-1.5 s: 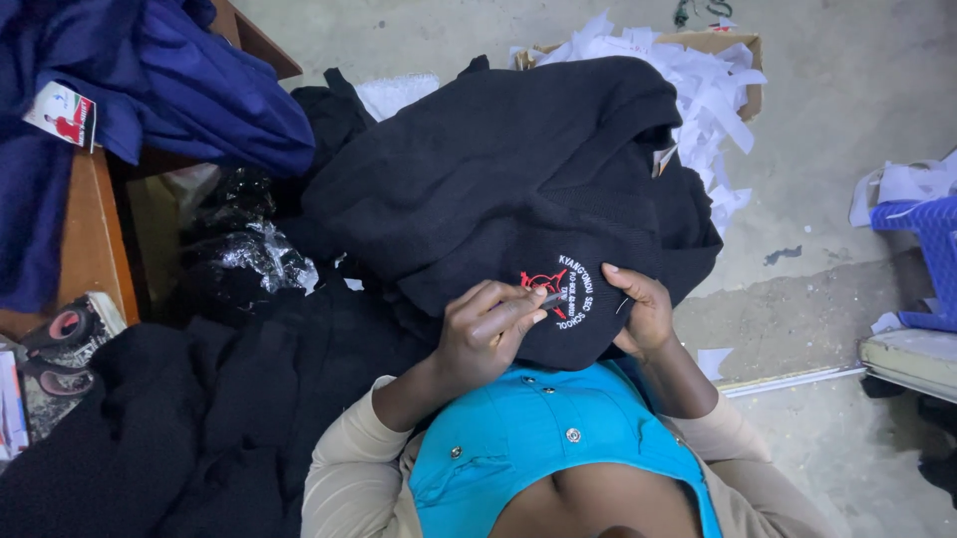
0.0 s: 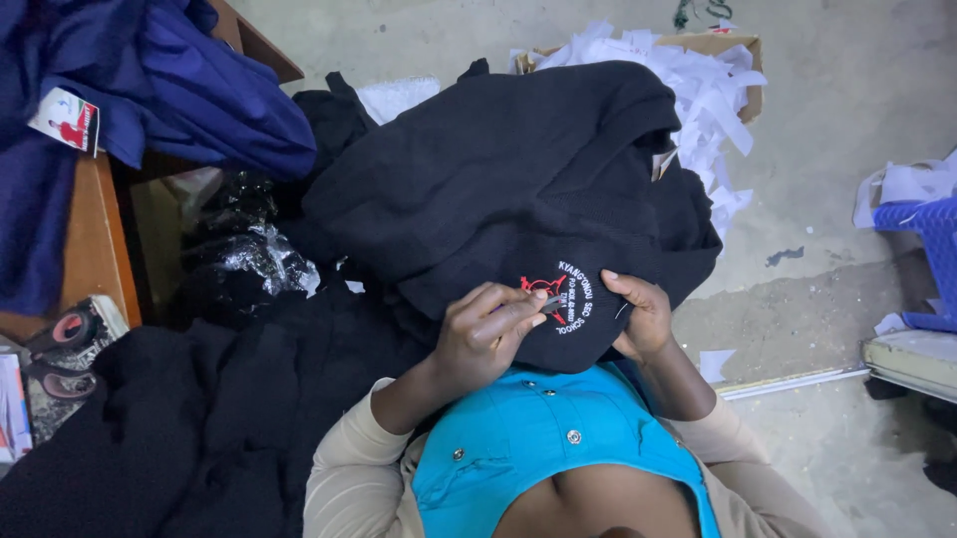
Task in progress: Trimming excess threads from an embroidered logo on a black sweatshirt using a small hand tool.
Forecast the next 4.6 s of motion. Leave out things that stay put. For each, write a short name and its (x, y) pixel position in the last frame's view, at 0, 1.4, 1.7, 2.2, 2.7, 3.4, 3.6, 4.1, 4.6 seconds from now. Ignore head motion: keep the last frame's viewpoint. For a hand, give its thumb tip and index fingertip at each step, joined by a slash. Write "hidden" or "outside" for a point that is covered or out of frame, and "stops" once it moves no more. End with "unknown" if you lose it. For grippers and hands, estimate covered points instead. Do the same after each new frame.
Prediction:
right hand: (606, 275)/(592, 271) (605, 275)/(593, 273) (610, 279)/(601, 277) (605, 273)/(596, 276) (602, 282)/(592, 276) (604, 283)/(592, 279) (603, 279)/(591, 276) (610, 279)/(594, 278) (637, 259)/(602, 266)

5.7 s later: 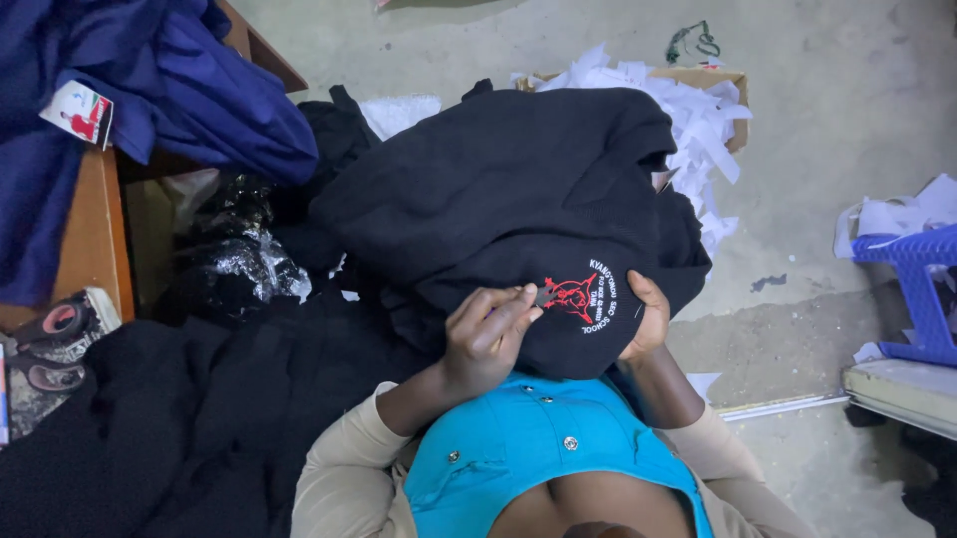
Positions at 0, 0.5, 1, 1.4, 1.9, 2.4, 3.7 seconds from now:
left hand: (538, 307)/(533, 292) (544, 307)/(542, 296) (545, 306)/(542, 289) (549, 310)/(552, 303) (540, 305)/(536, 294) (541, 307)/(543, 293) (550, 293)/(545, 296)

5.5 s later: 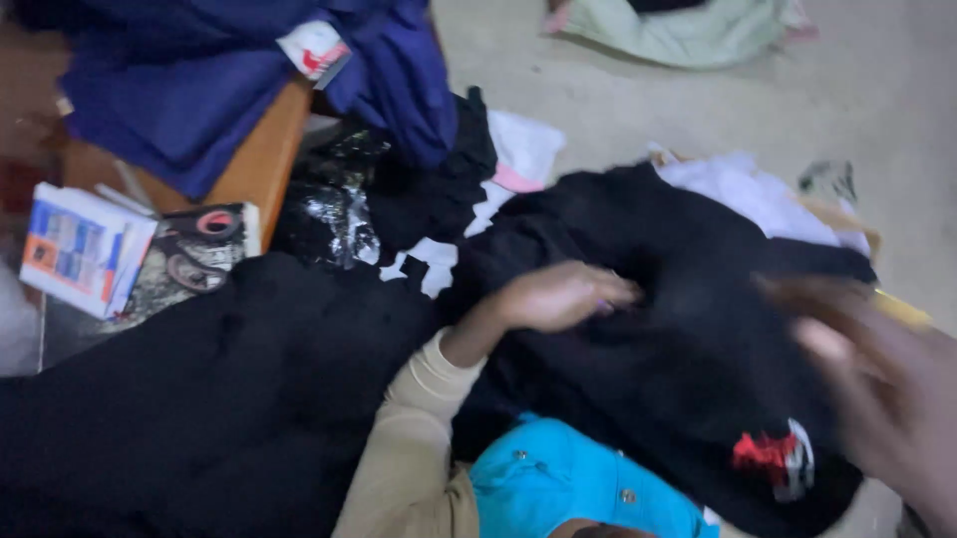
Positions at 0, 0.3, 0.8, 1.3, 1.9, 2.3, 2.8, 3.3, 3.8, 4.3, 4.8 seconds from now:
purple-handled thread snips: (606, 308) (511, 231) hidden hidden (482, 430) (606, 339) (641, 460) (625, 362) (626, 448) (671, 460) (681, 419)
black sweatshirt with embroidered logo: (680, 336) (588, 232) (563, 171) (623, 222) (815, 422) (784, 435) outside outside hidden hidden hidden
black sweatshirt with embroidered logo: (434, 179) (434, 179) (430, 183) (504, 58) (642, 327) (661, 328) (621, 295) (646, 308) (673, 330) (654, 324) (659, 322)
left hand: (605, 303)/(639, 294) (516, 232)/(537, 238) (449, 200)/(454, 196) (499, 54)/(508, 67) (504, 436)/(518, 429) (612, 351)/(642, 342) (635, 443)/(648, 450) (602, 356)/(644, 340) (621, 436)/(640, 443) (687, 467)/(729, 464) (676, 427)/(698, 390)
right hand: (817, 324)/(786, 285) (564, 227)/(568, 208) (554, 224)/(562, 205) (589, 166)/(581, 168) (739, 357)/(755, 303) (779, 382)/(792, 404) (695, 369)/(720, 353) (779, 338)/(767, 326) (797, 383)/(744, 362) (756, 384)/(740, 367) (736, 380)/(719, 357)

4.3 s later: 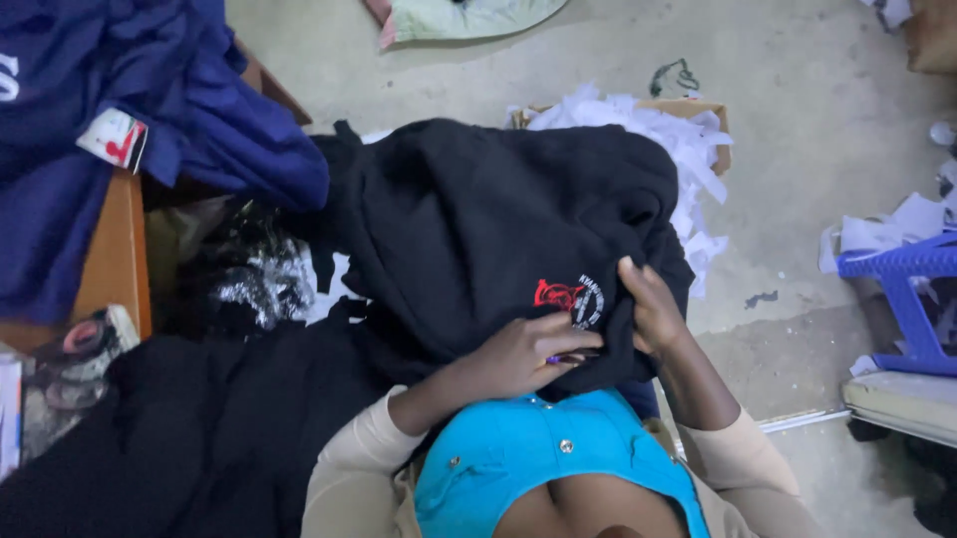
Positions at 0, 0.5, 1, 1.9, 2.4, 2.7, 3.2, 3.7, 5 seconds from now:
purple-handled thread snips: (565, 359) (552, 320) (551, 323) (547, 312) (547, 312) (552, 317) (544, 310) (544, 304) (551, 299)
black sweatshirt with embroidered logo: (501, 251) (515, 248) (519, 250) (519, 244) (518, 244) (519, 244) (520, 245) (519, 244) (530, 236)
left hand: (581, 359)/(608, 339) (554, 328)/(553, 288) (552, 332)/(550, 304) (546, 323)/(546, 300) (546, 323)/(546, 300) (550, 326)/(553, 306) (544, 319)/(544, 300) (544, 316)/(545, 298) (540, 302)/(558, 287)
right hand: (616, 265)/(605, 259) (599, 269)/(585, 258) (610, 267)/(594, 255) (611, 277)/(591, 265) (613, 281)/(593, 266) (611, 282)/(592, 265) (612, 284)/(591, 265) (612, 284)/(590, 267) (593, 287)/(584, 261)

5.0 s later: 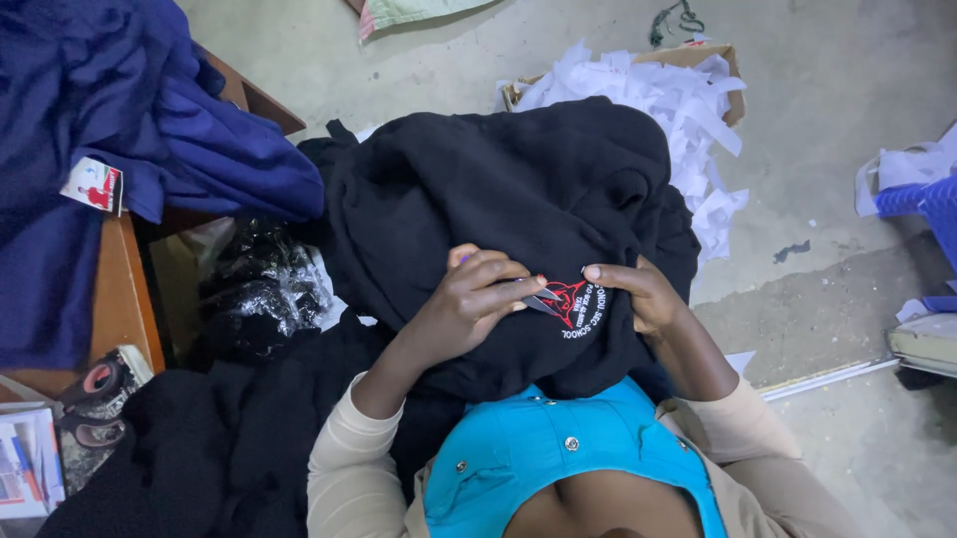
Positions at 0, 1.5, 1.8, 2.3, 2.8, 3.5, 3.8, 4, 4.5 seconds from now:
purple-handled thread snips: (535, 299) (543, 318) (545, 320) (545, 306) stops
left hand: (525, 302)/(542, 285) (543, 333)/(554, 313) (546, 329)/(558, 317) (546, 314)/(555, 298) stops
right hand: (585, 277)/(572, 250) (584, 267)/(575, 241) (587, 257)/(580, 240) (577, 268)/(571, 238) (578, 261)/(569, 240) (586, 255)/(580, 236) (581, 259)/(576, 237) (582, 262)/(576, 239) (577, 269)/(572, 243)

